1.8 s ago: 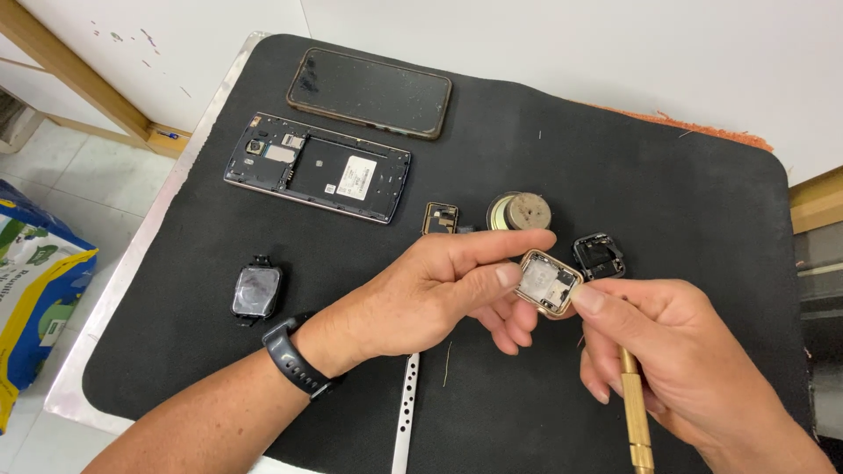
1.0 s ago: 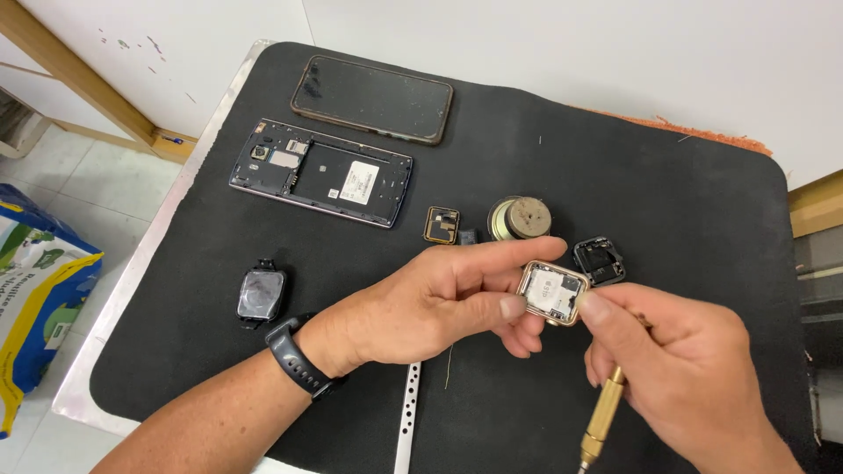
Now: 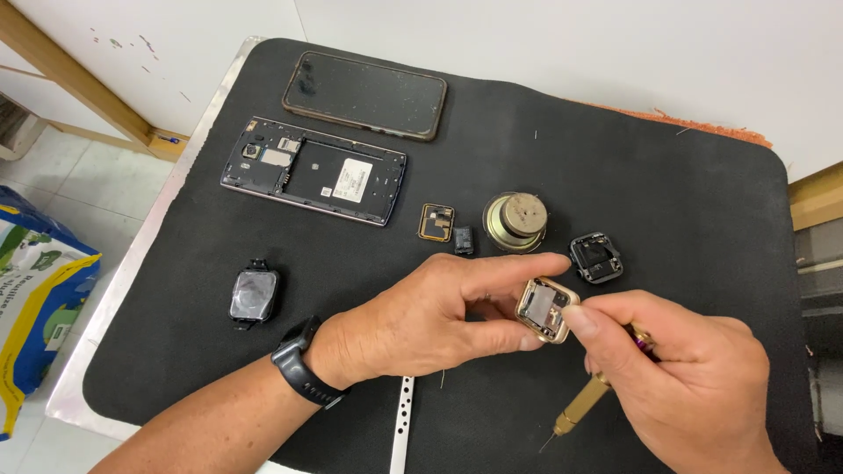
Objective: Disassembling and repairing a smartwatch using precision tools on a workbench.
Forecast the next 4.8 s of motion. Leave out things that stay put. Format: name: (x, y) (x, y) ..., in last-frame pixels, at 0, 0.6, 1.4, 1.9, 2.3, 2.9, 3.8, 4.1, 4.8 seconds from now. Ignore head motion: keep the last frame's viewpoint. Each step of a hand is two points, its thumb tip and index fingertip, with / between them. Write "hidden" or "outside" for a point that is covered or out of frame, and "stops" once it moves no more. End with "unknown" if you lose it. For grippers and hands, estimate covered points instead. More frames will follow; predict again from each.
gold smartwatch case: (547, 309) (547, 312) (545, 314) (545, 315) (547, 313) (543, 302) (528, 314) stops
gold precision screwdriver: (594, 388) (597, 389) (599, 389) (597, 388) (598, 386) (589, 383) (634, 343) (622, 343) (598, 333)
left hand: (531, 341)/(565, 261) (538, 340)/(567, 265) (538, 340)/(564, 276) (541, 342)/(565, 278) (542, 342)/(564, 276) (537, 303)/(536, 313) (513, 316)/(500, 322) (511, 312)/(498, 319) (510, 308)/(499, 319)
right hand: (579, 313)/(578, 321) (580, 315)/(581, 319) (579, 315)/(584, 314) (577, 313)/(580, 310) (577, 313)/(582, 306) (568, 314)/(570, 292) (579, 315)/(589, 280) (611, 346)/(620, 313) (573, 319)/(579, 303)

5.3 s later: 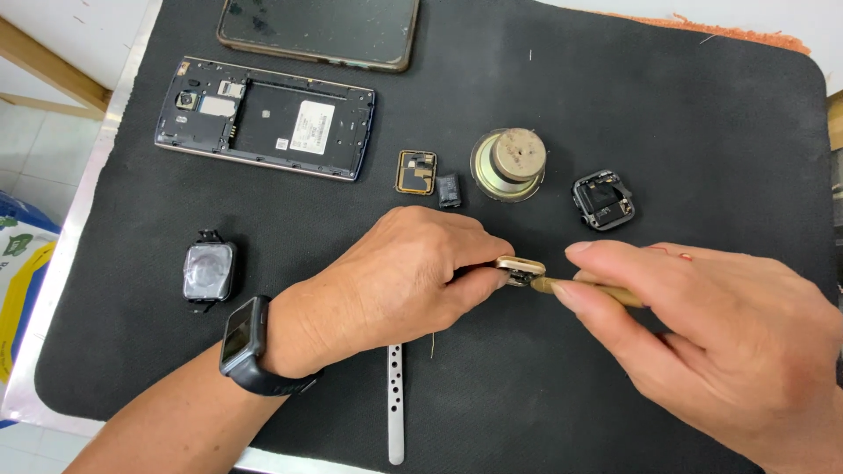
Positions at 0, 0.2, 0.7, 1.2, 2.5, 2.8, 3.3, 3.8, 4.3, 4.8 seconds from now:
gold precision screwdriver: (606, 294) (606, 294) (605, 299) (602, 296) hidden (599, 280) (591, 269) (602, 272) (594, 269) (594, 274)
left hand: (501, 269)/(496, 282) (500, 271)/(495, 283) (503, 271)/(501, 282) (500, 270)/(508, 277) (511, 267)/(516, 267) (511, 267)/(474, 282) (513, 261)/(487, 280) (515, 257)/(489, 278) stops
right hand: (574, 269)/(587, 260) (577, 271)/(589, 257) (570, 288)/(595, 261) (570, 278)/(590, 259) (556, 260)/(566, 270) (549, 246)/(569, 246) (579, 248)/(556, 229) (569, 240)/(567, 240) (561, 247)/(564, 229) (572, 252)/(556, 229)

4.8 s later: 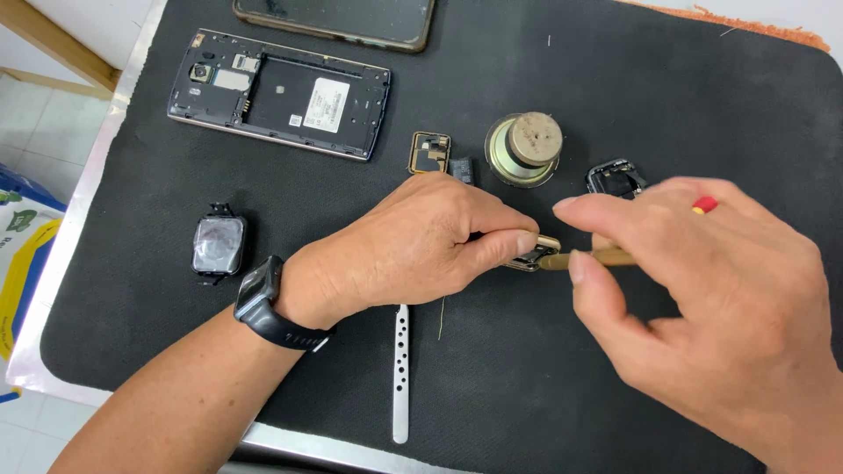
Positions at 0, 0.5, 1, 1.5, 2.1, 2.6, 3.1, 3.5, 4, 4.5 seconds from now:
gold smartwatch case: (535, 252) (533, 252) (533, 252) (531, 252) (529, 258) (534, 256) (534, 256) (535, 256) (534, 256) (520, 285)
gold precision screwdriver: (611, 258) (614, 253) (609, 259) (616, 253) (610, 255) (603, 266) (612, 262) (614, 266) (619, 263) (739, 189)
left hand: (529, 236)/(496, 262) (528, 237)/(490, 266) (527, 236)/(487, 260) (527, 239)/(506, 265) (530, 253)/(536, 263) (526, 252)/(539, 253) (528, 250)/(538, 259) (531, 249)/(534, 265) (529, 247)/(527, 267) (520, 254)/(521, 264)
right hand: (589, 237)/(575, 211) (583, 228)/(584, 188) (591, 256)/(577, 198) (561, 241)/(591, 198) (555, 240)/(573, 207) (594, 252)/(561, 216) (584, 237)/(580, 208) (602, 259)/(577, 210) (609, 243)/(598, 197) (728, 193)/(842, 71)

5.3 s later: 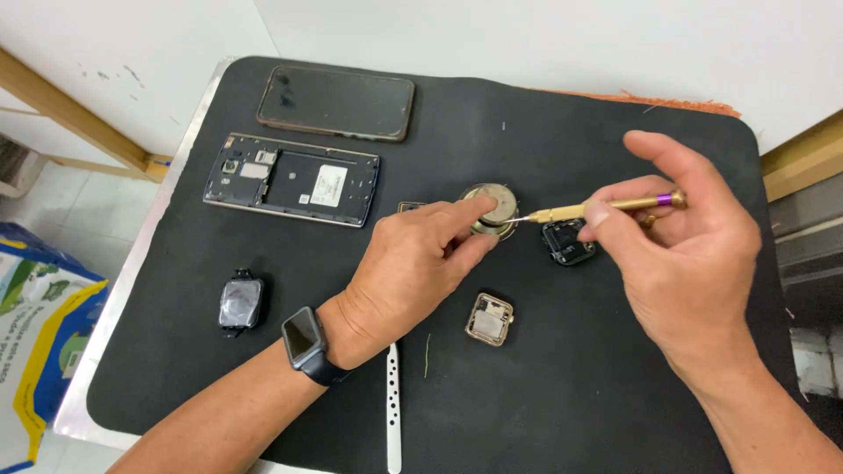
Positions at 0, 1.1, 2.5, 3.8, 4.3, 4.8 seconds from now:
gold smartwatch case: (489, 320) (489, 320) (489, 288) stops
gold precision screwdriver: (599, 208) (664, 196) (587, 319) (540, 301) stops
left hand: (487, 234)/(493, 210) (490, 195)/(489, 190) (479, 292)/(480, 286) (484, 290)/(466, 295) stops
right hand: (603, 206)/(625, 141) (668, 189)/(708, 121) (603, 301)/(585, 276) (543, 271)/(534, 261) stops

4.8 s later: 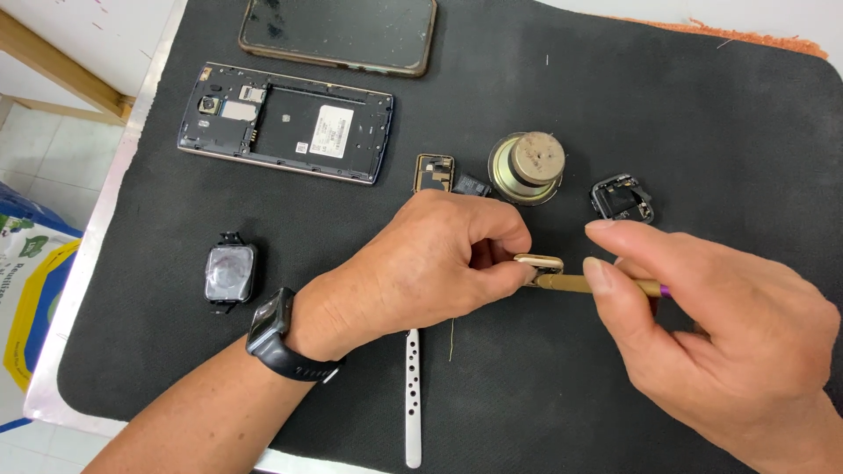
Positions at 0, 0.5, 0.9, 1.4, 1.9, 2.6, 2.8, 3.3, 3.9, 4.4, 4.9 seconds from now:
left hand: (524, 267)/(507, 273) (525, 268)/(506, 275) (527, 269)/(509, 275) (527, 270)/(507, 275) (530, 276)/(542, 271) stops
right hand: (610, 247)/(605, 233) (613, 249)/(607, 229) (608, 246)/(600, 231) (606, 247)/(598, 234) (610, 246)/(596, 235) (609, 248)/(597, 237) (611, 249)/(598, 238) (611, 249)/(598, 238) (606, 249)/(596, 239) (589, 251)/(585, 245) (604, 248)/(594, 243)

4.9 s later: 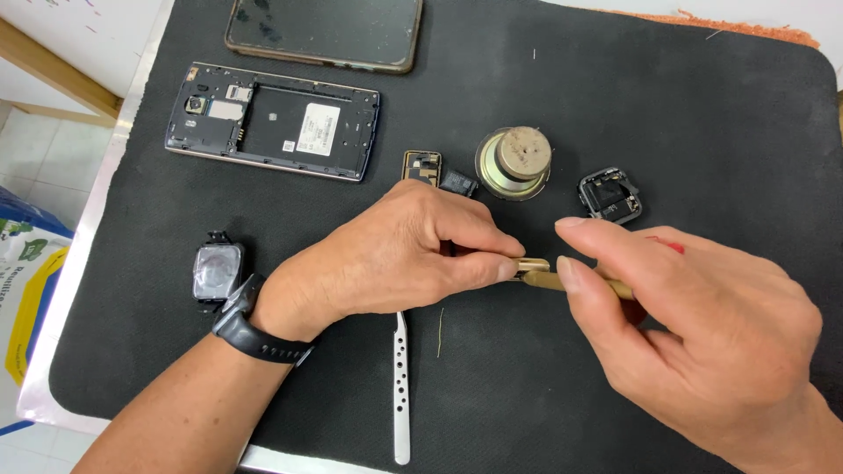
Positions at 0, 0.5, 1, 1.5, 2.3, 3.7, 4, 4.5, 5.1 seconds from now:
gold precision screwdriver: (595, 286) (593, 286) (592, 287) (593, 286) (588, 281) (584, 270) (579, 275) stops
right hand: (586, 241)/(576, 236) (586, 243)/(575, 237) (584, 245)/(572, 237) (586, 243)/(573, 235) (546, 259)/(553, 235) (562, 245)/(550, 227) (560, 245)/(544, 230) (561, 248)/(544, 231) (567, 249)/(547, 235)

